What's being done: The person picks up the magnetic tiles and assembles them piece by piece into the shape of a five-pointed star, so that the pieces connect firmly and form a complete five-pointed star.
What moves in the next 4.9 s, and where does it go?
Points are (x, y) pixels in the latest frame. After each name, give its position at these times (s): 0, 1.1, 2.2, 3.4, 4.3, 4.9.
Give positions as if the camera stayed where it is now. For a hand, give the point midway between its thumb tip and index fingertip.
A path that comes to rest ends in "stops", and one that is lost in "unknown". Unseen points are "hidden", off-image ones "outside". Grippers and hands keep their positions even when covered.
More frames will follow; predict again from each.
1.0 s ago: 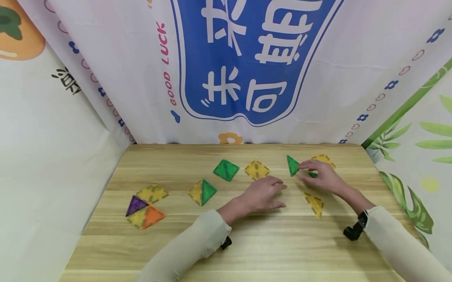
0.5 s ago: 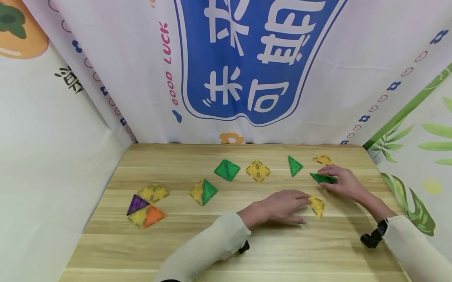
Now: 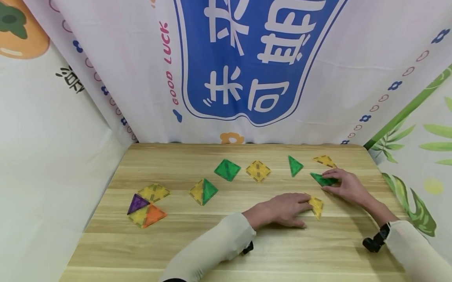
green triangle tile: (323, 180) (323, 192) (323, 194) (319, 206) (303, 215) (300, 216)
yellow triangle tile: (316, 206) (290, 209) (289, 216) (287, 203) (289, 207) (291, 210)
left hand: (303, 216) (280, 210) (274, 216) (279, 206) (281, 212) (283, 215)
right hand: (315, 182) (318, 192) (318, 194) (314, 205) (299, 213) (297, 214)

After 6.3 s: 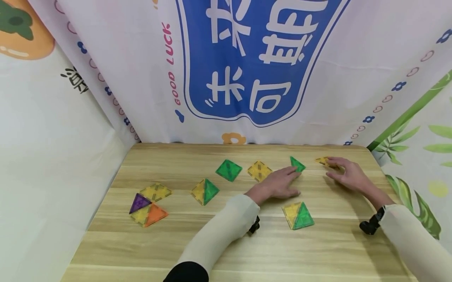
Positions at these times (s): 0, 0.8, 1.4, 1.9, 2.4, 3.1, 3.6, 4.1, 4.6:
green triangle tile: (297, 164) (292, 170) (295, 182) (294, 184) (289, 185) (287, 186) (285, 182) (287, 182) (289, 183)
yellow triangle tile: (325, 161) (327, 165) (328, 172) (327, 173) (327, 173) (325, 175) (311, 179) (300, 183) (299, 183)
left hand: (294, 182) (292, 187) (290, 189) (287, 191) (280, 187) (279, 188) (279, 184) (281, 185) (283, 186)
right hand: (320, 167) (322, 173) (323, 181) (322, 180) (323, 180) (320, 181) (306, 184) (295, 187) (292, 187)

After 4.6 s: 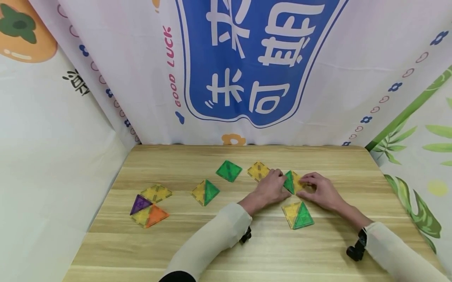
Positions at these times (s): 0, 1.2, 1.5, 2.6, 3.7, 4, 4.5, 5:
joined yellow, purple and orange tiles: (151, 205) (151, 205) (151, 205) (151, 205) (157, 214) (166, 222) (193, 232) (225, 231)
left hand: (282, 186) (231, 176) (206, 178) (153, 194) (154, 203) (163, 212) (183, 221) (207, 226)
right hand: (292, 187) (263, 206) (235, 226) (165, 255) (157, 253) (171, 262) (202, 263) (236, 248)

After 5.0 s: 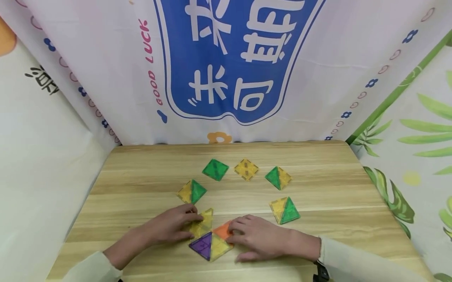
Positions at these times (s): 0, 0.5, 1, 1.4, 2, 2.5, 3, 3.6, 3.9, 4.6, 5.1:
joined yellow, purple and orange tiles: (211, 233) (228, 215) (229, 213) (229, 213) (229, 213) (228, 212) (229, 212) (229, 213) stops
left hand: (194, 227) (209, 214) (213, 206) (215, 205) (213, 211) (212, 210) (212, 207) (216, 210) (218, 210) stops
right hand: (224, 249) (236, 219) (233, 204) (232, 205) (231, 209) (232, 210) (234, 207) (231, 208) (229, 208) (225, 210) (226, 212)

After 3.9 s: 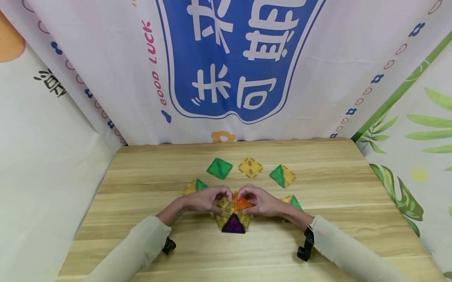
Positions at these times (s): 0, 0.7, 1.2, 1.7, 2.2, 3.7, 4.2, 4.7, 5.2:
yellow-green diamond tile pair: (196, 187) (196, 187) (196, 187) (196, 187) (197, 191) (204, 193) (208, 195) (216, 192) (225, 194)
left hand: (223, 209) (222, 209) (224, 211) (203, 193) (183, 190) (196, 195) (196, 192) (202, 188) (211, 192)
right hand: (233, 206) (229, 208) (230, 210) (222, 195) (207, 188) (205, 192) (208, 191) (215, 186) (224, 187)

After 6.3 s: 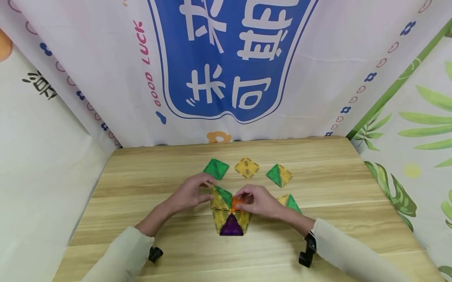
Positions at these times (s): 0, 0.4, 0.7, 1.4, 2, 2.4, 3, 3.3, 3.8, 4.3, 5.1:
yellow-green diamond tile pair: (221, 198) (221, 199) (218, 201) (207, 211) stops
green diamond tile pair: (216, 168) (216, 168) (216, 168) (216, 168) (216, 168) (216, 169) (216, 170) (215, 170) (216, 174) (218, 184) (223, 193)
left hand: (210, 193) (219, 202) (217, 205) (204, 211) (199, 175) (200, 168) (203, 169) (203, 169) (204, 172) (204, 181) (209, 192)
right hand: (229, 202) (233, 217) (232, 216) (226, 208) (221, 174) (216, 169) (214, 172) (213, 173) (215, 174) (219, 181) (224, 191)

